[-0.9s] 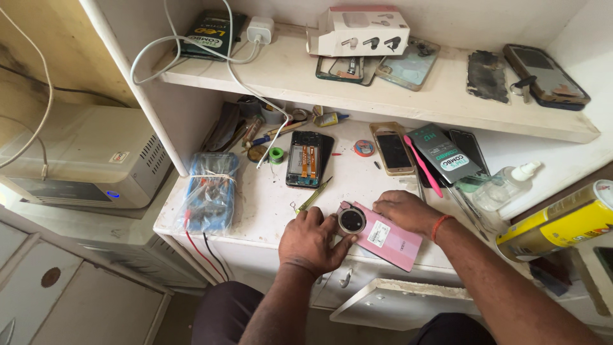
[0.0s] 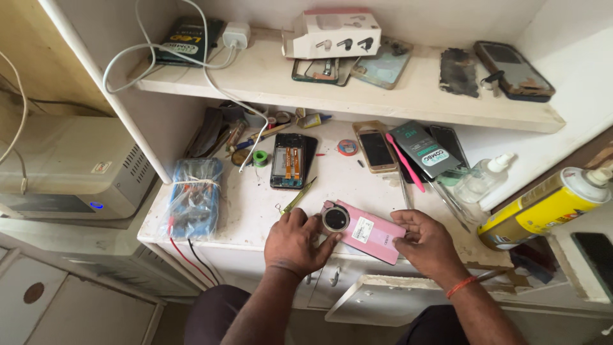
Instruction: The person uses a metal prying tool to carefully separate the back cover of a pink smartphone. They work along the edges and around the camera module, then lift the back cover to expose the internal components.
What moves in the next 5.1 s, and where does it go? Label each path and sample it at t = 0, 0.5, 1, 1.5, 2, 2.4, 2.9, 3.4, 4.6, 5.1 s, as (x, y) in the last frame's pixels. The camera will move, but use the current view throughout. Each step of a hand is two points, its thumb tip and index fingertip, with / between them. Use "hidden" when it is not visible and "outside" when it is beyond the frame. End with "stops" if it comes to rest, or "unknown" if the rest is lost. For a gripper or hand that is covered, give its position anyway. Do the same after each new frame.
pink smartphone back cover: (365, 231) (363, 228) (362, 223) (359, 228) (354, 223) (352, 223) (353, 224) (354, 223) (387, 194) (410, 208)
left hand: (338, 236)/(318, 229) (336, 236)/(315, 229) (330, 244)/(312, 226) (325, 235)/(313, 223) (325, 241)/(313, 226) (323, 239)/(316, 226) stops
right hand: (397, 241)/(395, 218) (389, 261)/(404, 218) (378, 248)/(386, 218) (376, 250)/(373, 220) (335, 231)/(332, 226) (335, 226)/(333, 222) (336, 230)/(334, 224) (331, 231)/(329, 219) (382, 175)/(385, 173) (414, 171)/(411, 172)

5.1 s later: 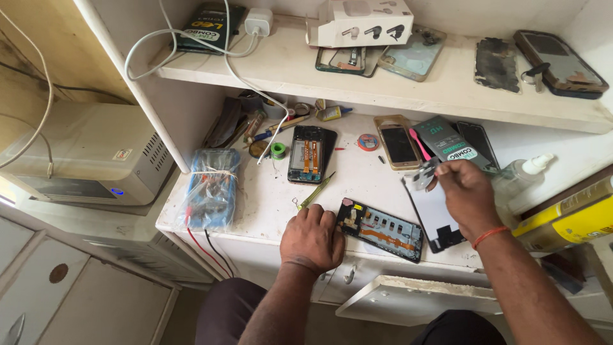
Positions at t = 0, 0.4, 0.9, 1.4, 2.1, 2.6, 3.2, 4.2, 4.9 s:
right hand: (440, 171)/(436, 172) (414, 177)/(412, 180) (366, 207)/(367, 198) (354, 197)/(354, 197) (353, 202)/(351, 197) (351, 205)/(348, 201) (356, 207)/(348, 205) (351, 203)/(353, 195) (348, 204)/(350, 202)

